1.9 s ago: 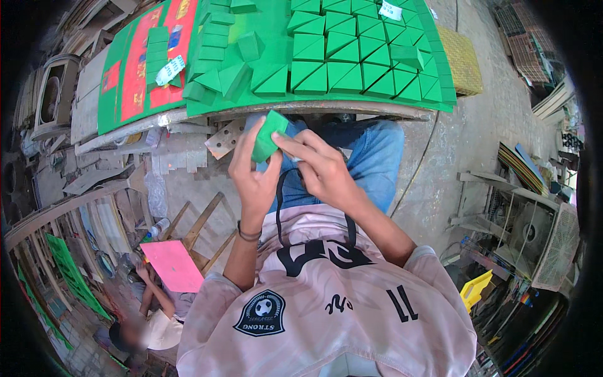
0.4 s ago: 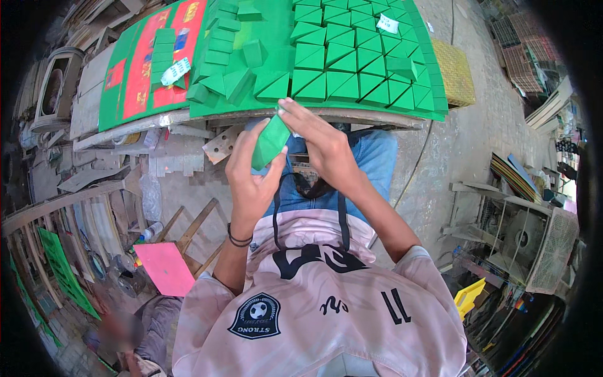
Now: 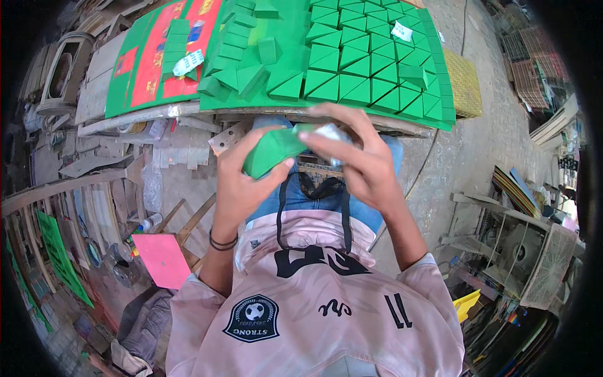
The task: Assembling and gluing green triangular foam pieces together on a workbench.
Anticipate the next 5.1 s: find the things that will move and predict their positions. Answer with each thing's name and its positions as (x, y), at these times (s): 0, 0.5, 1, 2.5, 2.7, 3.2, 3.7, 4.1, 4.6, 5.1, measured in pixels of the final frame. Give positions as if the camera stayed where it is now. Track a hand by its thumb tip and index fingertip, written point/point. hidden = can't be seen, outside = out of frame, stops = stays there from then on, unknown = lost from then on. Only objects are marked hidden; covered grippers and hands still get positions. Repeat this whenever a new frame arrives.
green triangular block: (271, 152) (285, 170) (281, 173) (270, 153) (271, 151) (266, 148) (269, 152) (271, 153) (288, 163) (285, 166)
folded piece of sandpaper: (325, 138) (323, 139) (327, 143) (308, 131) (313, 147) (319, 151) (317, 153) (331, 135) (322, 136) (325, 133)
left hand: (284, 163)/(279, 132) (295, 189)/(294, 158) (292, 189)/(289, 167) (276, 163)/(278, 140) (277, 158)/(275, 134) (276, 156)/(264, 140) (277, 156)/(264, 148) (277, 158)/(267, 153) (281, 166)/(289, 138) (268, 153)/(294, 132)
right hand: (337, 149)/(308, 132) (336, 164)/(299, 156) (340, 161)/(306, 147) (321, 160)/(300, 131) (322, 159)/(301, 135) (331, 156)/(302, 144) (328, 157)/(301, 140) (329, 152)/(308, 130) (332, 155)/(305, 135) (338, 150)/(314, 129)

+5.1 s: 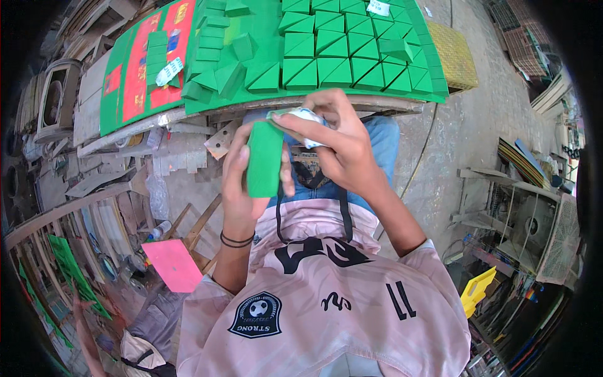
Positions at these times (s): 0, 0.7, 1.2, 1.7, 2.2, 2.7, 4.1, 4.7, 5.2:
green triangular block: (264, 158) (249, 148) (245, 143) (249, 141) (257, 148) (256, 150) (256, 143) (242, 136) (223, 138)
folded piece of sandpaper: (301, 119) (279, 164) (279, 165) (284, 135) (281, 130) (279, 138) (292, 140) (279, 164) (274, 160)
left hand: (243, 148)/(270, 123) (233, 136)/(255, 125) (230, 132)/(249, 124) (226, 134)/(243, 121) (239, 133)/(255, 120) (238, 133)/(254, 122) (242, 133)/(263, 122) (224, 130)/(237, 113) (202, 136)/(211, 116)
right hand: (320, 135)/(286, 116) (293, 162)/(255, 154) (294, 185)/(262, 180) (292, 164)/(255, 147) (294, 153)/(255, 138) (297, 156)/(256, 146) (307, 165)/(267, 149) (297, 173)/(253, 158) (291, 176)/(251, 161)

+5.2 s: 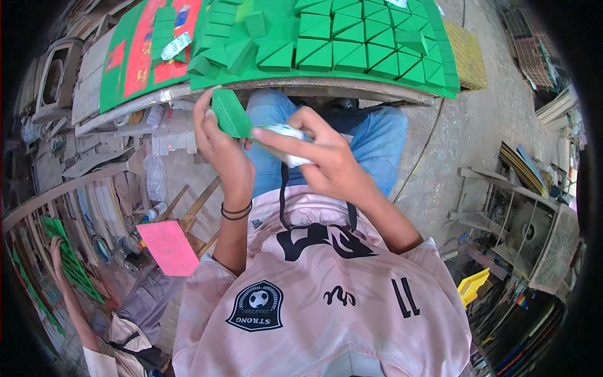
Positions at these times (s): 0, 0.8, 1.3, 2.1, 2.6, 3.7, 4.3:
green triangular block: (231, 113) (219, 112) (222, 111) (236, 114) (249, 135) (232, 116) (234, 31)
folded piece of sandpaper: (285, 139) (272, 134) (287, 134) (274, 126) (286, 109) (326, 128) (320, 123)
left hand: (209, 110)/(220, 89) (197, 112)/(204, 92) (207, 113)/(218, 95) (222, 107)/(235, 94) (232, 121)/(250, 121) (221, 103)/(224, 102) (297, 108)/(292, 103)
right hand: (300, 157)/(261, 137) (291, 151)/(251, 131) (299, 147)/(258, 130) (292, 148)/(253, 131) (303, 135)/(275, 108) (329, 139)/(321, 122) (336, 138)/(330, 124)

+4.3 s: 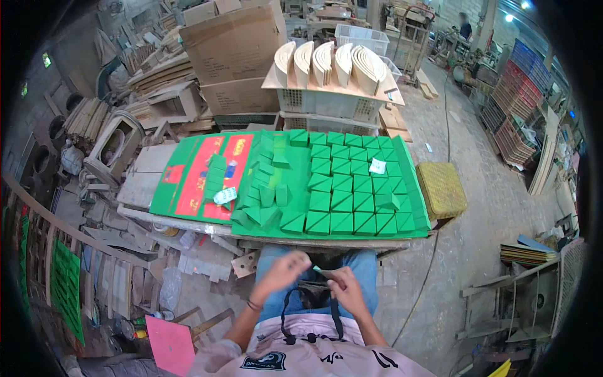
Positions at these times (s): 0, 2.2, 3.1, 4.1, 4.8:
folded piece of sandpaper: (320, 271) (274, 266) (268, 266) (274, 268) (267, 268)
left hand: (305, 260)/(301, 256) (266, 266)/(265, 269) (262, 266)/(262, 270) (266, 269)/(265, 273) (259, 267)/(260, 269)
right hand: (332, 282)/(327, 273) (361, 276)/(367, 264) (351, 283)/(358, 275) (398, 224)/(370, 245) (445, 270)/(446, 266)

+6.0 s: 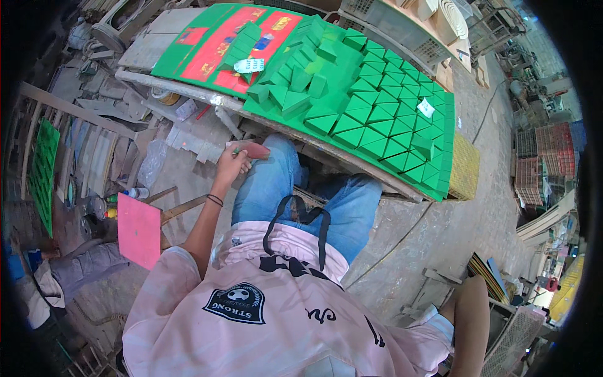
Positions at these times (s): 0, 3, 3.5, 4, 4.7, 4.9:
folded piece of sandpaper: (252, 150) (261, 156) (262, 156) (266, 157) (325, 198) (322, 194)
left hand: (245, 151)/(246, 151) (252, 156)/(252, 159) (253, 157)/(254, 158) (257, 158)/(257, 162) (321, 193)/(317, 191) (317, 189)/(312, 189)

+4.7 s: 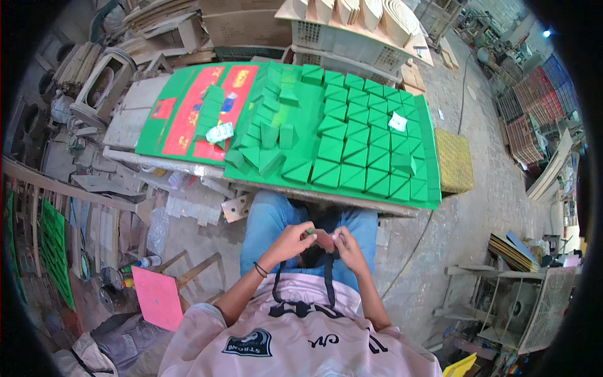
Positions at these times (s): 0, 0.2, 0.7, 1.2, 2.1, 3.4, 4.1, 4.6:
folded piece of sandpaper: (322, 239) (319, 235) (332, 236) (325, 235) (321, 235) (333, 184) (321, 177) (289, 191)
green triangular block: (311, 74) (311, 74) (311, 74) hidden hidden (289, 211) (272, 205) (272, 203)
left hand: (316, 237)/(312, 235) (312, 233)/(308, 233) (328, 227)/(335, 225) (313, 82)/(310, 66) (317, 82)/(315, 71) (274, 188)/(305, 194) (259, 187)/(288, 192) (249, 184)/(273, 183)
right hand: (333, 234)/(333, 237) (331, 231)/(331, 238) (329, 239)/(328, 235) (327, 235)/(320, 232) (322, 233)/(317, 231) (334, 184)/(333, 165) (324, 183)/(320, 172) (298, 223)/(282, 218)

